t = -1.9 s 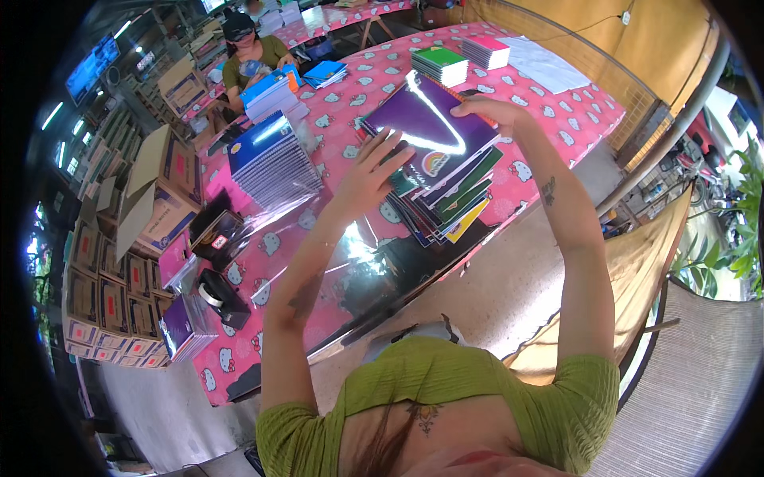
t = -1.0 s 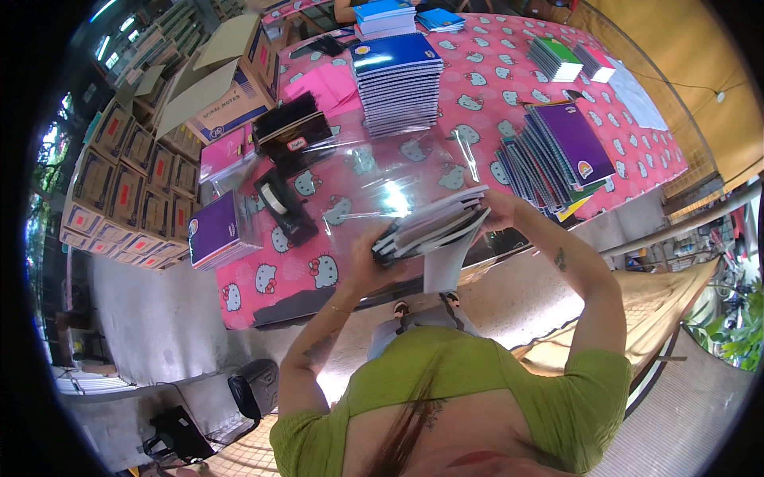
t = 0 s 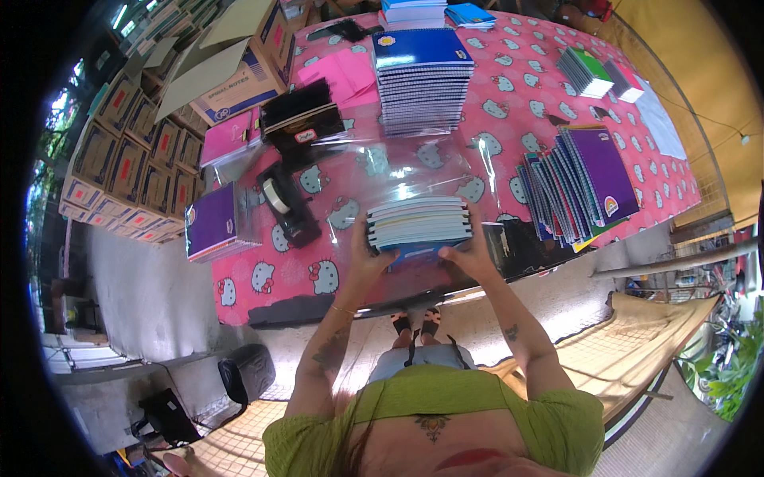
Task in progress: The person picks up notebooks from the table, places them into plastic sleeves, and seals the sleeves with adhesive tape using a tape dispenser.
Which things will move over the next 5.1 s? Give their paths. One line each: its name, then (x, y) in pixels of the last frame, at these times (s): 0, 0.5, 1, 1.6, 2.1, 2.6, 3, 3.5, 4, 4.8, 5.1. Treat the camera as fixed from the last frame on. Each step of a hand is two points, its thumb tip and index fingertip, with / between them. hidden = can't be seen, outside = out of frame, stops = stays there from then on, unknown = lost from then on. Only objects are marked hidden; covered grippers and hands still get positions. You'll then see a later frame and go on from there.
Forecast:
bundle of spiral notebooks with purple and blue covers: (418, 231) (421, 225) (429, 229) (428, 223) stops
clear plastic sleeve: (412, 197) (412, 197) (412, 197) (412, 197) (412, 197) (422, 222) (424, 222) (423, 219) (422, 227) (424, 208) (425, 206)
left hand: (399, 249)/(369, 202) (406, 250)/(383, 204) (428, 252)/(413, 199) (404, 216)/(392, 222) (387, 207)/(375, 217) (383, 289)/(383, 275) (387, 289)/(388, 280) (380, 293)/(379, 289) (378, 298)/(376, 290) (427, 161)/(427, 158) (424, 156)/(428, 150)
right hand: (438, 253)/(457, 198) (429, 247)/(448, 198) (434, 246)/(446, 202) (461, 227)/(456, 222) (467, 214)/(467, 214) (460, 283)/(458, 274) (460, 290)/(460, 281) (453, 292)/(457, 285) (461, 301)/(461, 286) (405, 272)/(407, 242) (406, 273)/(403, 245)

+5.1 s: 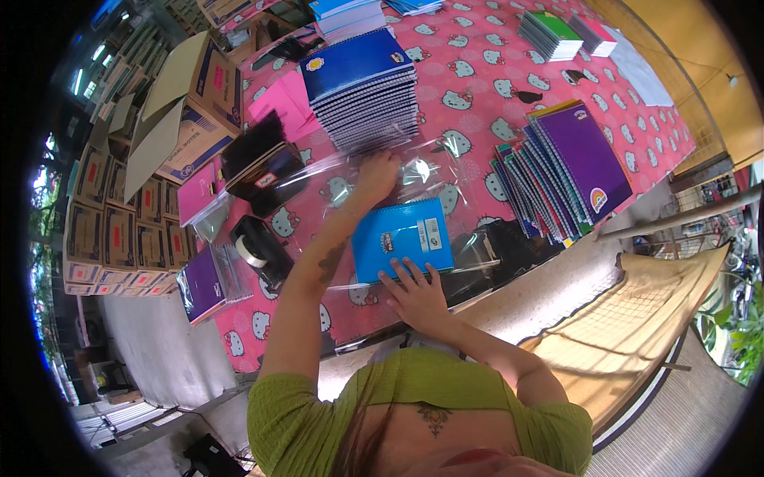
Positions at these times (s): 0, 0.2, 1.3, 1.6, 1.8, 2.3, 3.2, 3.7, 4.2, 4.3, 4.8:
clear plastic sleeve: (402, 221) (401, 222) (398, 231) (401, 238) (397, 240) (396, 242) (398, 238) (393, 237) (406, 239) stops
left hand: (389, 172)/(391, 164) (386, 161)/(390, 156) (403, 162)/(403, 159) (406, 218)/(410, 210) (412, 246)/(412, 229) (413, 249)/(412, 232) (408, 239)/(406, 225) (340, 228)/(351, 235) (393, 226)/(381, 202) (392, 223)/(393, 201) (393, 206)/(398, 197)
right hand: (392, 302)/(382, 276) (393, 303)/(383, 276) (394, 297)/(385, 271) (392, 296)/(389, 265) (397, 295)/(395, 260) (443, 206)/(445, 182) (412, 239)/(408, 224) (411, 227)/(406, 218) (415, 221)/(412, 208) (413, 208)/(416, 184) (415, 286)/(417, 267)

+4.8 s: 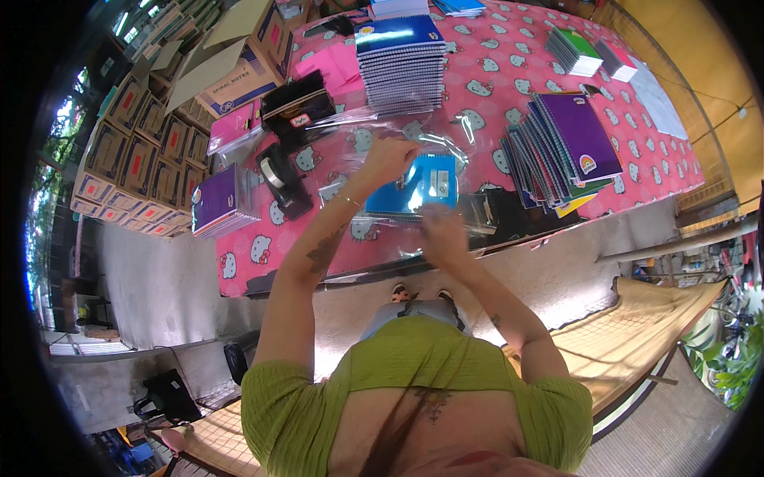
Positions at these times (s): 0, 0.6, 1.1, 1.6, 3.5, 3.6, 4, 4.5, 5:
bundle of spiral notebooks with purple and blue covers: (412, 186) (415, 187) (411, 187) (409, 188) (408, 187) (406, 188) (413, 162) (397, 172) (397, 172)
clear plastic sleeve: (412, 182) (415, 188) (411, 187) (409, 188) (408, 187) (406, 188) (414, 168) (393, 173) (383, 173)
left hand: (411, 154)/(417, 148) (421, 201)/(423, 186) (416, 199)/(418, 183) (415, 202)/(418, 184) (409, 205)/(391, 205) (407, 209)/(389, 207) (367, 194)/(368, 178) (325, 158)/(335, 136) (285, 195)/(287, 194)
right hand: (416, 227)/(421, 209) (397, 233)/(404, 199) (495, 168)/(499, 159) (438, 204)/(440, 167) (416, 216)/(419, 189) (414, 214)/(417, 187) (434, 119)/(428, 135) (443, 143)/(427, 130) (446, 121)/(438, 117)

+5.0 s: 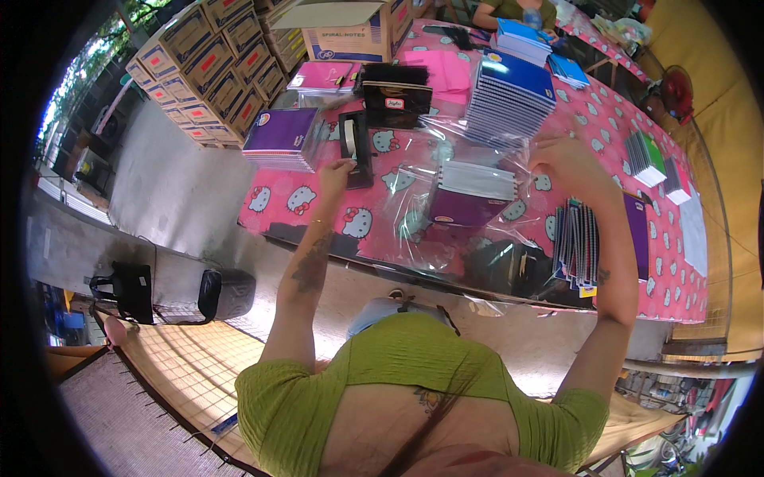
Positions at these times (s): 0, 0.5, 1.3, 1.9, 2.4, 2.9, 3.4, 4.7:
clear plastic sleeve: (469, 191) (456, 182) (480, 187) (482, 191) (487, 188) (477, 181) (478, 192) (475, 192)
left hand: (356, 162)/(356, 162) (403, 157)/(409, 146) (479, 159)/(486, 155) (485, 179)/(493, 171) (491, 184)/(499, 164) (483, 143)/(482, 123) (465, 201)/(472, 179) (357, 167)/(358, 167)
right hand: (542, 176)/(538, 170) (442, 172)/(455, 151) (513, 198)/(513, 179) (483, 223)/(477, 195) (503, 157)/(501, 150) (495, 151)/(486, 140) (491, 202)/(490, 181) (499, 178)/(498, 168)

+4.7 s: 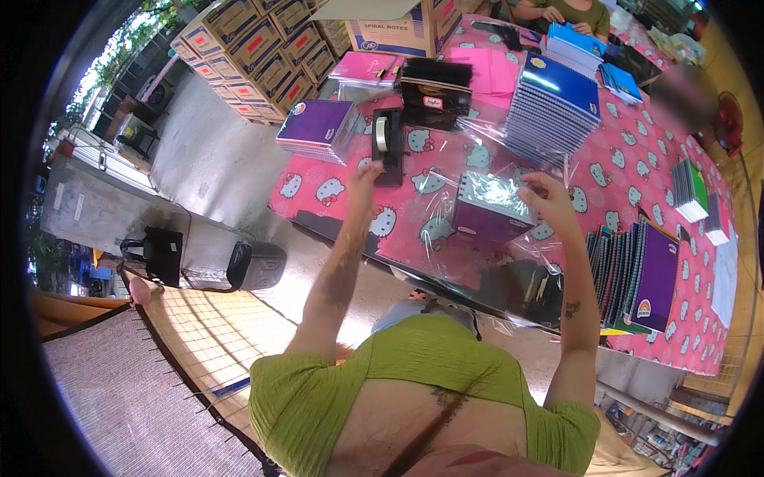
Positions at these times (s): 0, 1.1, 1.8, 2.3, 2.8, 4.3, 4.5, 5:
bundle of spiral notebooks with purple and blue covers: (494, 206) (505, 208) (499, 204) (480, 216) (474, 216) (489, 213) (487, 220) (495, 219)
clear plastic sleeve: (494, 204) (508, 204) (501, 198) (482, 206) (467, 207) (494, 199) (491, 209) (501, 205)
left hand: (377, 167)/(379, 166) (511, 210)/(521, 167) (436, 214)/(429, 174) (379, 156)/(377, 150) (372, 179)/(371, 178) (472, 172)/(481, 167) (492, 191)/(501, 187) (495, 209)/(520, 187)
right hand: (521, 192)/(522, 180) (523, 196)/(537, 170) (509, 231)/(526, 199) (518, 199)/(527, 170) (459, 196)/(471, 180) (505, 244)/(510, 209) (490, 250)/(488, 215) (507, 181)/(516, 163)

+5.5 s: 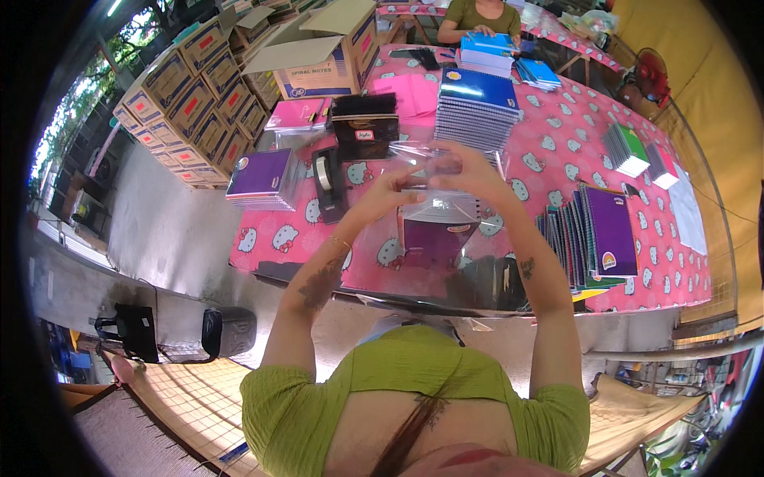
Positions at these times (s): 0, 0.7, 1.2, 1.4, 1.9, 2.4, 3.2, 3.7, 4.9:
bundle of spiral notebooks with purple and blue covers: (438, 224) (433, 227) (441, 217) (438, 219) (436, 218) (438, 220) (440, 216) (426, 217) (255, 167)
clear plastic sleeve: (436, 205) (430, 216) (439, 206) (436, 209) (437, 208) (434, 214) (440, 210) (425, 213) (257, 169)
left hand: (421, 196)/(426, 174) (424, 229)/(433, 205) (431, 202)/(424, 184) (437, 192)/(433, 189) (326, 199)/(324, 201) (313, 202)/(310, 205) (396, 222)/(399, 193) (419, 242)/(410, 209) (316, 181)/(301, 172)
right hand: (435, 172)/(436, 143) (449, 232)/(446, 211) (450, 211)/(452, 193) (450, 203)/(450, 188) (449, 197)/(449, 186) (456, 199)/(455, 186) (465, 230)/(491, 186) (428, 236)/(447, 190) (408, 250)/(403, 215)

